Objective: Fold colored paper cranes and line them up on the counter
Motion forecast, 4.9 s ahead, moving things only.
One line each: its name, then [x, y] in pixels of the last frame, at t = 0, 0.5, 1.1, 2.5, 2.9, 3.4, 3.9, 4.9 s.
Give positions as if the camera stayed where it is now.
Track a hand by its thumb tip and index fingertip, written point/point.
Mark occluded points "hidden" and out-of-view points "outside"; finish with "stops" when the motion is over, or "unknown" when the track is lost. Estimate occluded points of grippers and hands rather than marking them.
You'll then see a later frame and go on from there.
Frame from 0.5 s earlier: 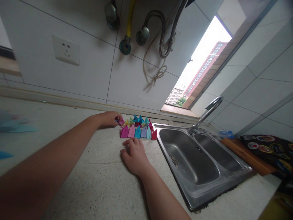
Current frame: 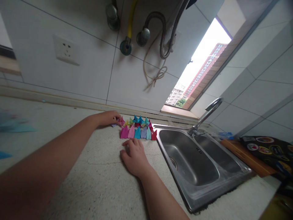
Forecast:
small lavender paper crane: [114, 125] [114, 122] [113, 119] hidden [125, 121] stops
left hand: [122, 125]/[122, 125] [120, 124]/[121, 122] [114, 123]/[116, 119] [124, 124]/[126, 124] [124, 120]/[128, 119] [125, 125]/[128, 115] [124, 125]/[127, 118] [110, 122]/[108, 115]

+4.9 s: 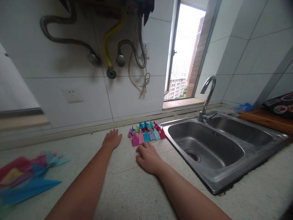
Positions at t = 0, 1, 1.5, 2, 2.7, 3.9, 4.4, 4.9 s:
larger pink paper crane: hidden outside hidden hidden outside [69, 213] [67, 214] outside
left hand: [121, 135]/[118, 131] outside outside unknown
right hand: [139, 156]/[138, 152] outside/[115, 195] outside/[113, 199] outside/[112, 201] [120, 211]/[118, 198] [95, 187]/[101, 178] [101, 183]/[105, 176] [101, 185]/[101, 180]

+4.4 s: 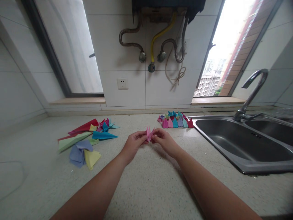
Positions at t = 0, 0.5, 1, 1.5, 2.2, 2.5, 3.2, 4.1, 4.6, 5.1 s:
larger pink paper crane: [148, 135] [148, 134] [152, 129] [176, 128] [194, 127] stops
large blue half-folded paper: [103, 136] [103, 136] [103, 136] [103, 136] [103, 136] [103, 136] [103, 136] [103, 136] [103, 136] [109, 132]
left hand: [148, 136]/[149, 133] [147, 136]/[148, 130] [145, 136]/[147, 131] [147, 140]/[150, 139] [148, 141]/[150, 141] [149, 141]/[151, 142] [145, 138]/[147, 138] [141, 141]/[143, 141] unknown
right hand: [151, 137]/[152, 135] [153, 137]/[152, 135] [158, 132]/[157, 129] unknown

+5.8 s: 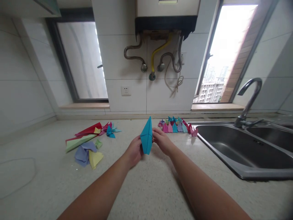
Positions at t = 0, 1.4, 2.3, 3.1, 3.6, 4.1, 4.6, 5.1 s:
large blue half-folded paper: [147, 136] [144, 135] [144, 135] [150, 130] [151, 135] [150, 135] [158, 134] [207, 157]
left hand: [148, 136]/[151, 134] [143, 135]/[143, 133] [140, 133]/[141, 133] [136, 131]/[142, 129] [146, 138]/[145, 139] [144, 137]/[144, 138] [141, 136]/[140, 137] [145, 142]/[145, 144]
right hand: [151, 131]/[149, 133] [148, 138]/[146, 135] [151, 134]/[149, 133] [154, 132]/[151, 132] [152, 131]/[148, 135] [153, 133]/[151, 134] [161, 131]/[160, 131] [211, 154]/[211, 152]

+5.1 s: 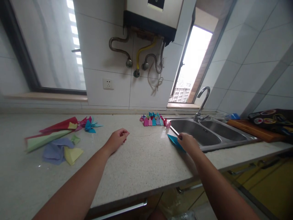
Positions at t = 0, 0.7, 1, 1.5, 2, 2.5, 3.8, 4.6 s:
blue paper crane: [90, 126] [90, 126] [90, 126] [90, 126] [90, 126] [90, 126] [95, 125] [126, 129]
left hand: [130, 133]/[129, 135] [130, 134]/[129, 136] [131, 134]/[129, 137] [131, 135]/[130, 137] [132, 135]/[131, 137] [130, 137]/[131, 138] [92, 125]/[93, 125] [125, 130]/[125, 128]
right hand: [179, 139]/[179, 138] [179, 140]/[180, 138] [178, 137]/[180, 134] [135, 137]/[136, 135] [130, 139]/[129, 140] [131, 139]/[128, 141] [129, 139]/[126, 141] [128, 130]/[127, 131]

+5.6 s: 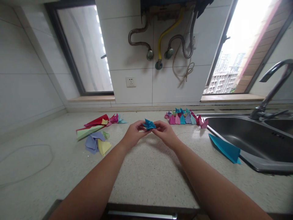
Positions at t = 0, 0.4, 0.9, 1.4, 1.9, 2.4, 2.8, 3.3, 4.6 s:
right hand: [151, 130]/[151, 126] [153, 131]/[151, 127] [152, 129]/[152, 126] [153, 129]/[153, 123] [153, 129]/[153, 123] [156, 124]/[155, 121] [154, 126]/[154, 123] [154, 127]/[156, 126] [154, 127]/[154, 126]

